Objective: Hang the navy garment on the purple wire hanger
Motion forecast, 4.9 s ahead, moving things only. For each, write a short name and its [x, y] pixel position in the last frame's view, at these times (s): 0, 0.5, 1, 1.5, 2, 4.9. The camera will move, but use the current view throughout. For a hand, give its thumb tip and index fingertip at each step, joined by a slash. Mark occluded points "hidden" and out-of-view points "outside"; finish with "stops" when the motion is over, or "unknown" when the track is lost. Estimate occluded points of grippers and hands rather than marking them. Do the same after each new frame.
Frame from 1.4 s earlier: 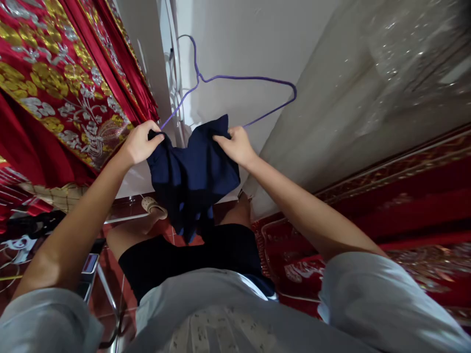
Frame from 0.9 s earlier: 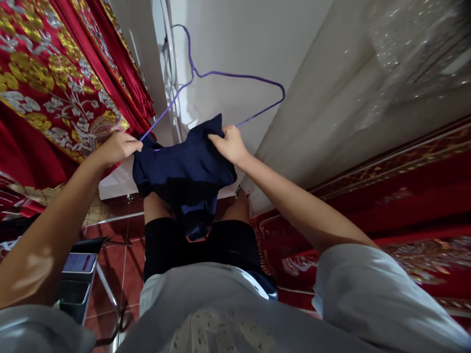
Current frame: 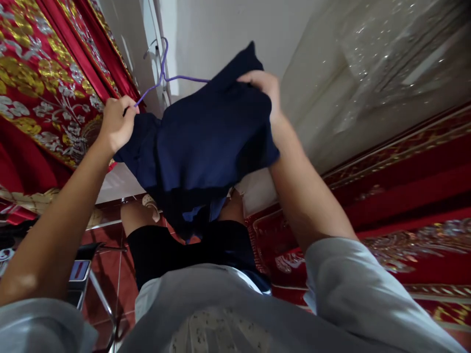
navy garment: [202, 145] [186, 159] [182, 150] [146, 192] [167, 153] [185, 157]
purple wire hanger: [166, 90] [172, 101] [132, 81] [134, 155] [146, 86] hidden
left hand: [138, 106]/[136, 109] [129, 120]/[125, 121] [132, 91]/[148, 97] [139, 153]/[129, 152] [107, 128]/[102, 126] [177, 184]/[163, 166]

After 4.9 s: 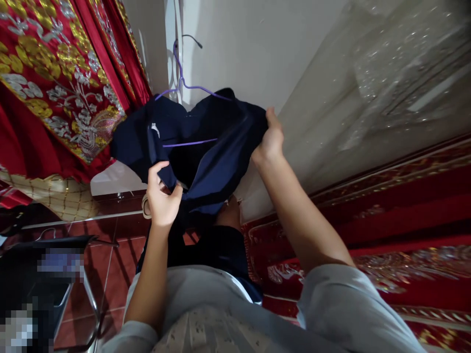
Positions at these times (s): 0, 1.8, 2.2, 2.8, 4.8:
navy garment: [193, 157] [188, 154] [193, 152] [181, 155] [180, 183]
left hand: [182, 183]/[170, 164] [187, 201]/[179, 194] [193, 195]/[190, 191] [201, 179]/[202, 173] [157, 193]/[152, 198]

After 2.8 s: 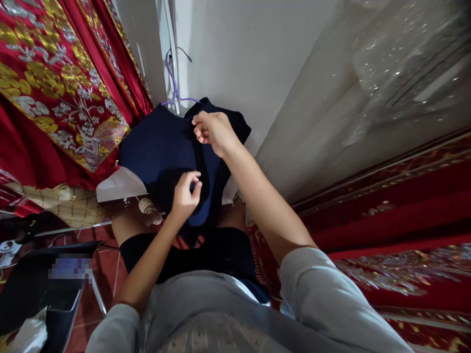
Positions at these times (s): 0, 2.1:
navy garment: [180, 159] [182, 186]
left hand: [201, 181]/[202, 176] [159, 197]/[155, 201]
right hand: [189, 114]/[194, 124] [188, 140]/[185, 142]

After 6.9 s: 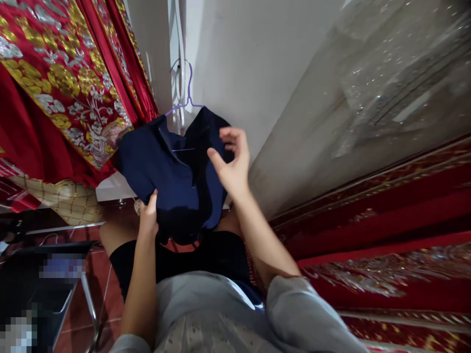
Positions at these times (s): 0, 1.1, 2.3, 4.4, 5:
navy garment: [178, 175] [193, 161] [190, 163] [193, 192] [190, 179]
purple wire hanger: [189, 114] [189, 114] [189, 114] [189, 114] [203, 111]
left hand: [157, 189]/[154, 185] [194, 206]/[195, 203] [198, 181]/[203, 175] unknown
right hand: [205, 156]/[215, 137] [196, 202]/[197, 203] [202, 119]/[199, 120] [188, 159]/[185, 157] [216, 141]/[224, 146]

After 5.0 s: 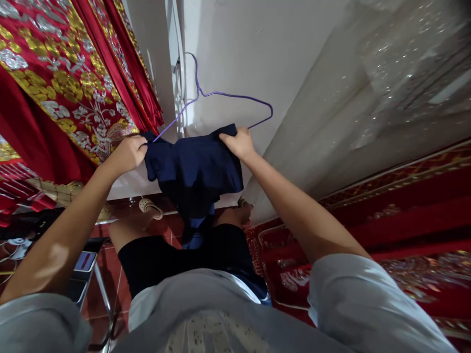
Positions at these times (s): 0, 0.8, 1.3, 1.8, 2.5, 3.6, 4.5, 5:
navy garment: [194, 176] [206, 159] [197, 170] [197, 168] [163, 206] [189, 169] [187, 159] [187, 157]
purple wire hanger: [204, 106] [185, 99] [186, 105] [188, 101] [161, 152] [182, 107] stops
left hand: [148, 149]/[148, 153] [146, 118]/[146, 112] [158, 119]/[162, 111] [157, 125]/[158, 107] [167, 152]/[171, 159] [184, 184]/[185, 181] [197, 199]/[196, 196] [199, 196]/[194, 194]
right hand: [220, 136]/[228, 141] [241, 106]/[238, 121] unknown

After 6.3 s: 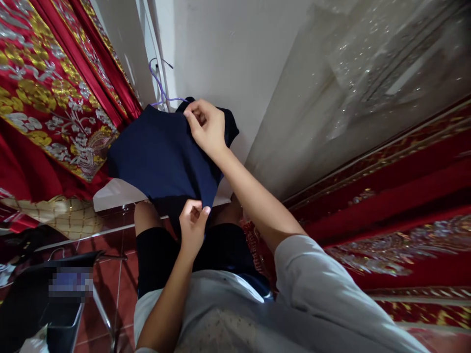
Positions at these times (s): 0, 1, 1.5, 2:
navy garment: [171, 159] [161, 158] [183, 175] [186, 205]
left hand: [209, 207]/[204, 212] [87, 113]/[102, 123] [152, 169]/[152, 175] [170, 171]/[174, 178]
right hand: [183, 112]/[186, 119] [176, 160]/[181, 164] [183, 203]/[180, 194] [175, 177]/[168, 177]

